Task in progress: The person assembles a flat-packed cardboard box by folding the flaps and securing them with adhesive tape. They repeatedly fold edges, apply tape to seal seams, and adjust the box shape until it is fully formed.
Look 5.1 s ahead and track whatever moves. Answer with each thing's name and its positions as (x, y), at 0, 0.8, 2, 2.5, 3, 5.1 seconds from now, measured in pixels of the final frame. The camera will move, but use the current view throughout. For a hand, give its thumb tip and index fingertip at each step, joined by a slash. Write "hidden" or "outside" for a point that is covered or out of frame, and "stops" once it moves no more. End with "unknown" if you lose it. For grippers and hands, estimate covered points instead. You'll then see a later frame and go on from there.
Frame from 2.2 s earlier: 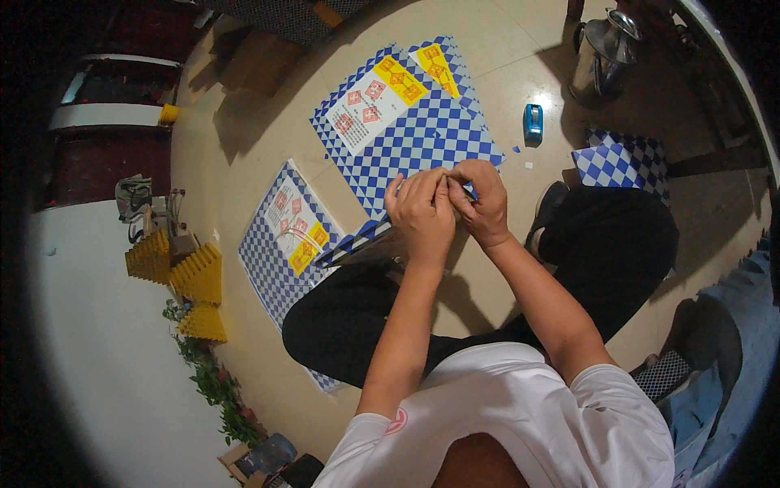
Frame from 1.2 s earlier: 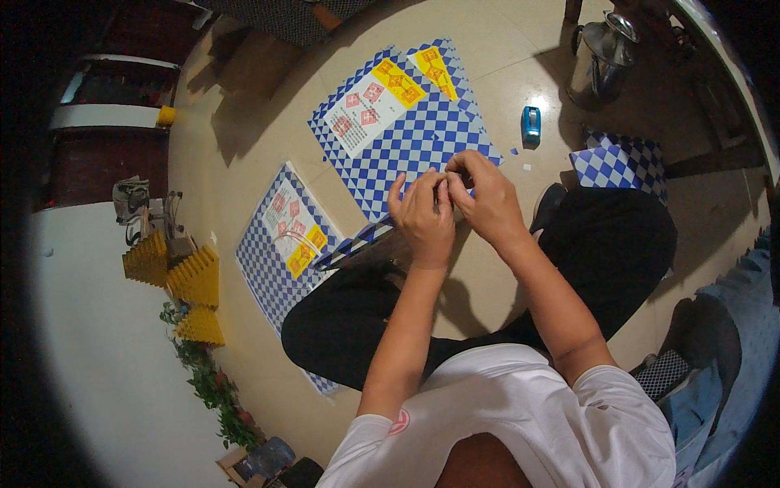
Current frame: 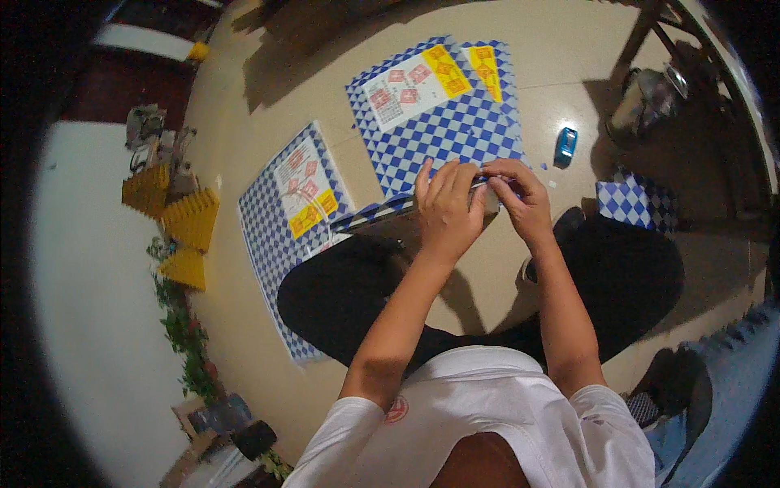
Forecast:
blue and white checkered flat box: (408, 220) (423, 211) (414, 217) (415, 218) (414, 219) (431, 190)
left hand: (479, 186)/(475, 170) (399, 210)/(395, 187) (477, 184)/(478, 167) (481, 184)/(479, 170) (483, 189)/(483, 174) (475, 200)/(480, 193)
right hand: (493, 183)/(489, 172) (497, 182)/(496, 173) (487, 186)/(489, 179) (488, 185)/(492, 180) (490, 184)/(491, 180) (567, 157)/(569, 160)

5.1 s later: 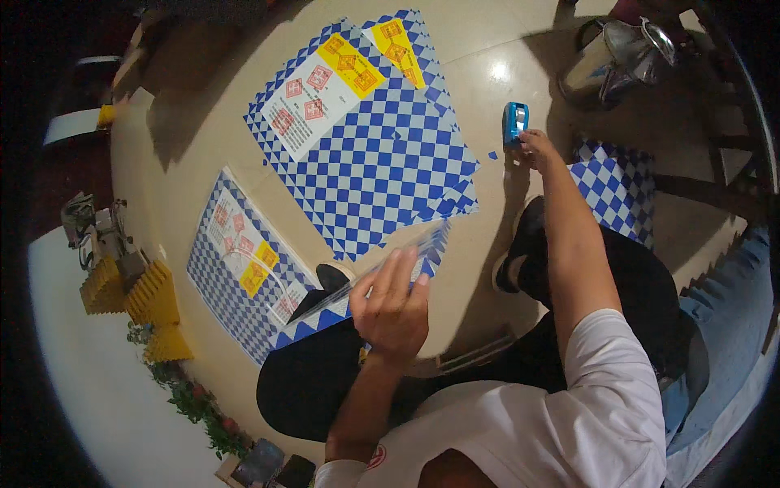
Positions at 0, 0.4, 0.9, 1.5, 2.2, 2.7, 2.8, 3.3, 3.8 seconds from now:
blue and white checkered flat box: (363, 288) (366, 281) (366, 277) (359, 279) (349, 314) (348, 315) (349, 315) (350, 316) (355, 319)
left hand: (420, 280)/(423, 273) (410, 281)/(418, 273) (408, 277)/(417, 272) (418, 271)/(419, 269) (419, 267)/(421, 255) (416, 263)/(417, 257) (417, 263)/(418, 260) (419, 263)/(411, 246) (417, 267)/(416, 247)
right hand: (516, 133)/(518, 134) (517, 130)/(513, 138) (518, 144)/(515, 150) (517, 146)/(520, 148) (456, 246)/(461, 249) (430, 246)/(438, 257) (430, 244)/(439, 257) (431, 245)/(440, 258) (431, 257)/(434, 258)

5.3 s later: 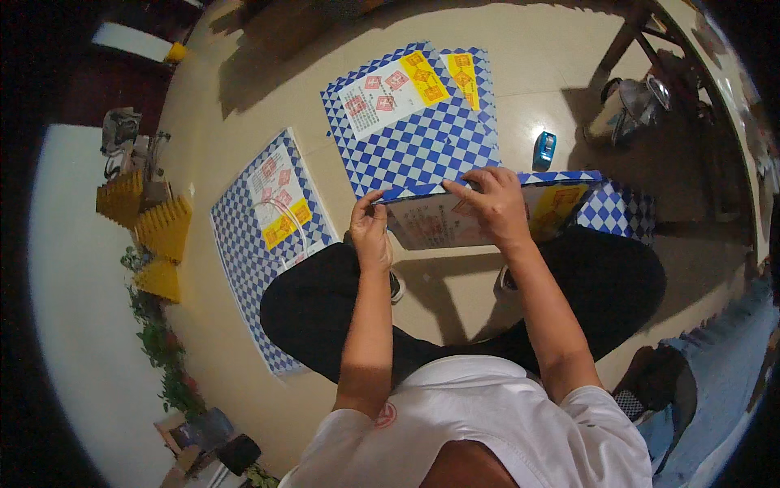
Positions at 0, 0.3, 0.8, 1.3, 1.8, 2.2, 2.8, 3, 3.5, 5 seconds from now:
blue and white checkered flat box: (475, 210) (459, 164) (456, 164) (454, 158) (458, 159) (465, 156) (468, 151) (471, 148) (471, 149) (461, 165)
left hand: (382, 204)/(376, 192) (365, 189)/(361, 179) (372, 182)/(368, 181) (370, 183)/(367, 182) (431, 173)/(440, 143) (445, 173)/(454, 145) (454, 168)/(459, 140) (454, 167)/(465, 138) (453, 168)/(464, 139) (463, 172)/(471, 137)
right hand: (468, 200)/(448, 183) (447, 166)/(421, 158) (438, 167)/(418, 158) (519, 129)/(511, 118) (521, 129)/(514, 117) (557, 164)/(566, 157) (547, 159)/(546, 163) (544, 160)/(543, 166) (542, 168)/(538, 173) (484, 139)/(486, 154)

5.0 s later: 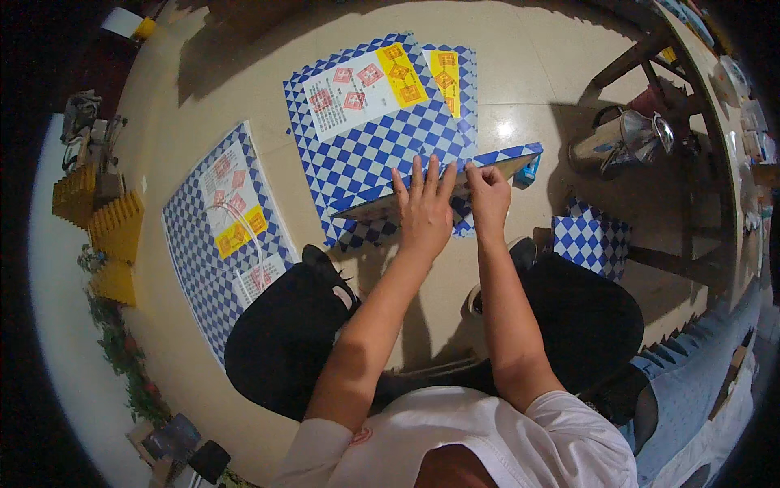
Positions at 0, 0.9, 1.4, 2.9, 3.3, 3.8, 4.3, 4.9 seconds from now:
blue and white checkered flat box: (441, 192) (434, 189) (430, 187) (418, 166) (418, 166) (422, 159) (407, 164) (407, 167)
left hand: (443, 201)/(457, 163) (446, 197)/(463, 161) (379, 197)/(382, 177) (327, 214)/(323, 206) (327, 215)/(324, 207) (340, 209)/(335, 203) (346, 202)/(341, 200) (351, 203)/(344, 198)
right hand: (470, 164)/(470, 179) (473, 179)/(483, 176) (470, 166)/(465, 151) (532, 174)/(524, 177) (522, 182)/(516, 189) (524, 186)/(528, 191) (367, 193)/(374, 198) (360, 188)/(370, 197)

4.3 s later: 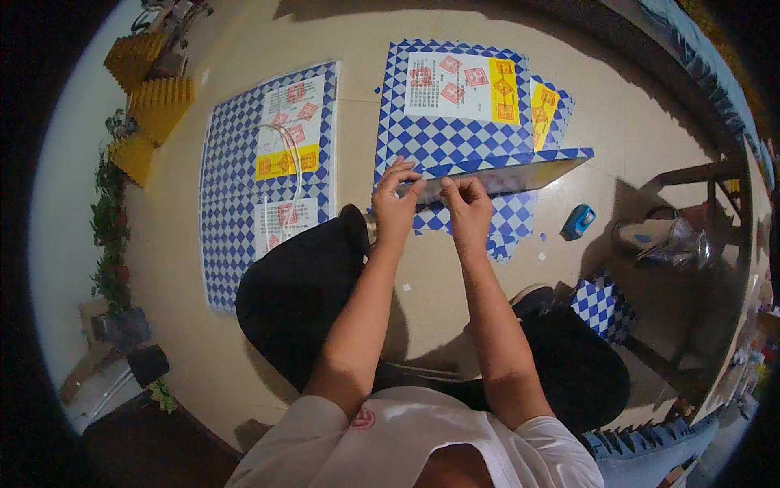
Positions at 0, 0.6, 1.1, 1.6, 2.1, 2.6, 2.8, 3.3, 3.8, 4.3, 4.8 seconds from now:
blue and white checkered flat box: (494, 174) (493, 178) (496, 177) (491, 179) (444, 171) (455, 241) (456, 260) (456, 259) (464, 237) (450, 235) (470, 227)
left hand: (421, 181)/(418, 177) (426, 185)/(423, 177) (426, 185)/(432, 171) (421, 189)/(433, 173) (380, 166)/(338, 128) (352, 204)/(363, 180) (363, 209)/(377, 191) (361, 210)/(372, 184) (379, 198)/(386, 187) (373, 200)/(376, 184) (415, 203)/(426, 181)
right hand: (447, 182)/(450, 190) (440, 176)/(444, 188) (438, 183)/(442, 186) (451, 197)/(467, 189) (527, 183)/(536, 158) (526, 255)/(536, 241) (521, 287)/(534, 271) (581, 271)/(566, 238) (573, 228)/(567, 212) (474, 227)/(452, 199) (471, 211)/(446, 190)

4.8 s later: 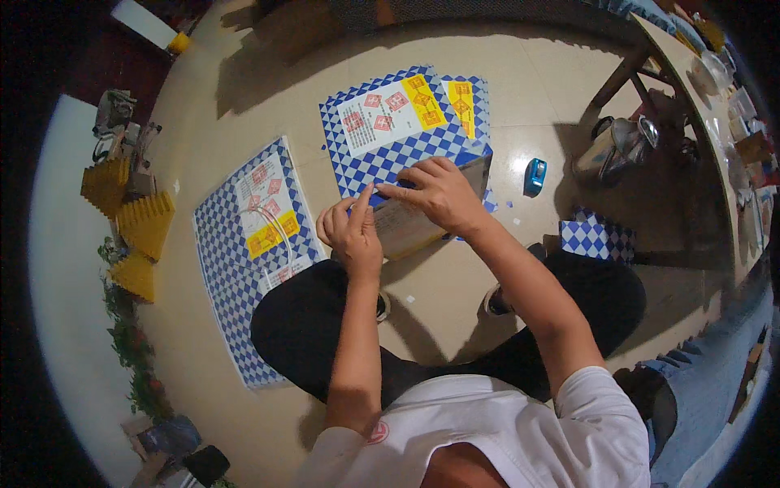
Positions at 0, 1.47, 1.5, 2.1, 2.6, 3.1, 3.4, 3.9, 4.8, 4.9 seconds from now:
blue and white checkered flat box: (417, 207) hidden hidden (427, 194) (423, 195) (412, 214) (413, 215) (413, 213) (415, 218) (419, 216)
right hand: (412, 195)/(383, 186) (537, 189)/(532, 194) (536, 190)/(531, 194) (535, 203)/(542, 205) (519, 155)/(516, 161) (429, 184)/(431, 191) (427, 181)/(430, 192) (428, 179)/(432, 190) (450, 175)/(452, 165) (450, 175)/(453, 165)

